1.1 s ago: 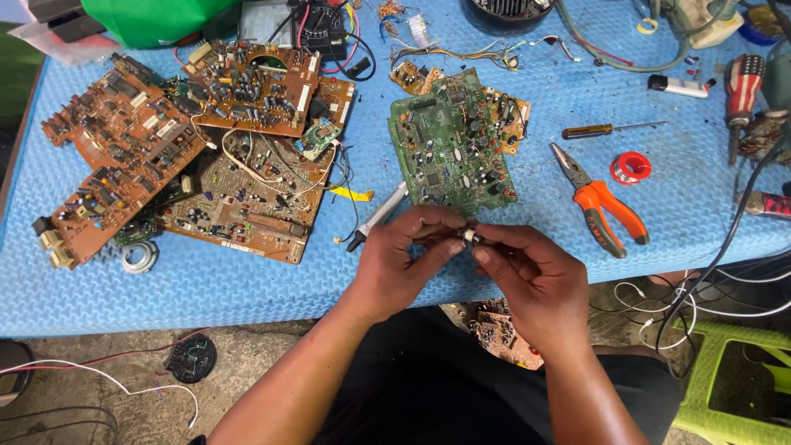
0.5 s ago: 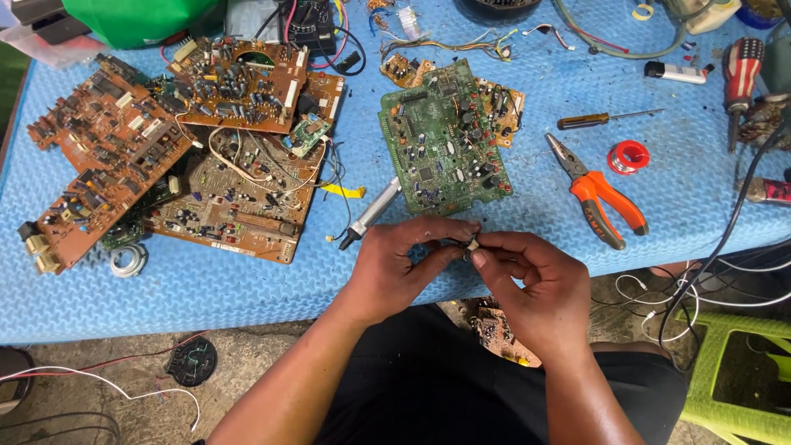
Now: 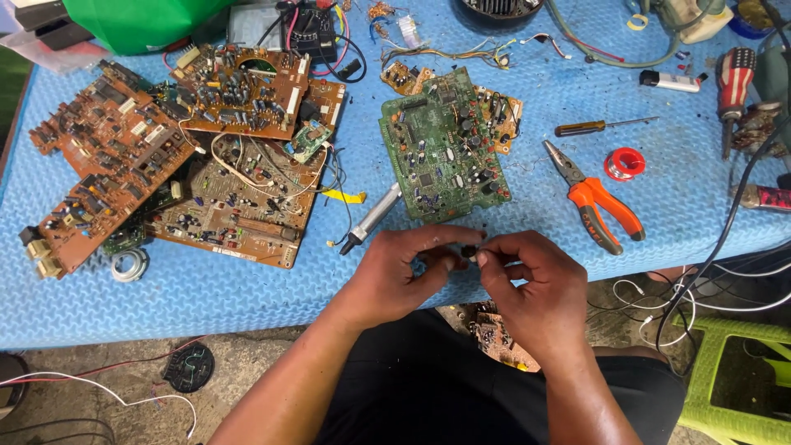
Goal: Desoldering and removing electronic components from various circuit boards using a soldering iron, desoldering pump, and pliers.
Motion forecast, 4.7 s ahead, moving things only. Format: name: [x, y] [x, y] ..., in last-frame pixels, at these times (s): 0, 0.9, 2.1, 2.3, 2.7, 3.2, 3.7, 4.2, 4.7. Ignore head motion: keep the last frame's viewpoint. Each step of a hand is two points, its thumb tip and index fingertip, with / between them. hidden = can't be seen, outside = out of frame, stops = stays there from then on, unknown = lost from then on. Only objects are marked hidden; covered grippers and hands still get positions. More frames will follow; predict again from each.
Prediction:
small copper-wound inductor coil: [470, 252] [454, 236] [454, 229] [454, 229] [438, 221] [437, 214] [438, 219] [430, 210] [438, 222]
left hand: [451, 255]/[478, 229] [437, 232]/[454, 217] [439, 235]/[443, 220] [440, 239]/[443, 218] [432, 232]/[430, 212] [430, 231]/[421, 213] [431, 231]/[427, 214] [426, 225]/[414, 215] [429, 232]/[423, 219]
right hand: [489, 251]/[488, 249] [481, 247]/[472, 252] [471, 225]/[464, 219] [475, 223]/[466, 221] [465, 254]/[463, 247] [478, 234]/[474, 220] [471, 217]/[467, 211] [466, 227]/[473, 181] [469, 208]/[463, 203]

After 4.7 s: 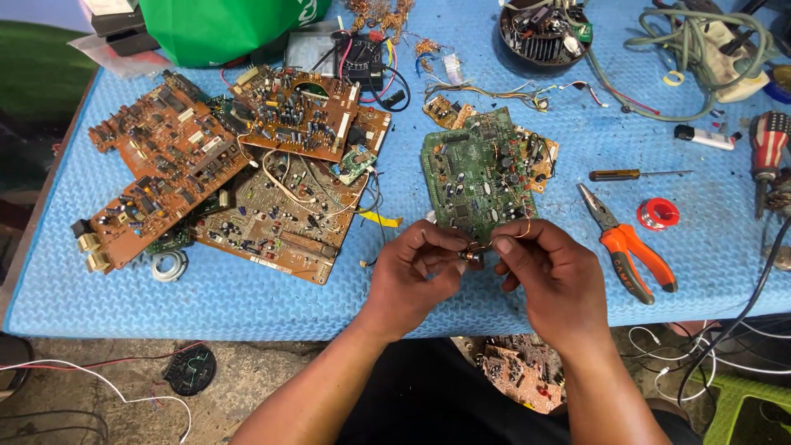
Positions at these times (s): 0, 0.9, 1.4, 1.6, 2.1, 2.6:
right hand: [503, 244]/[498, 238] [500, 260]/[496, 230] [505, 242]/[501, 234] [530, 241]/[526, 225] [501, 235]/[497, 234] [510, 243]/[498, 227]

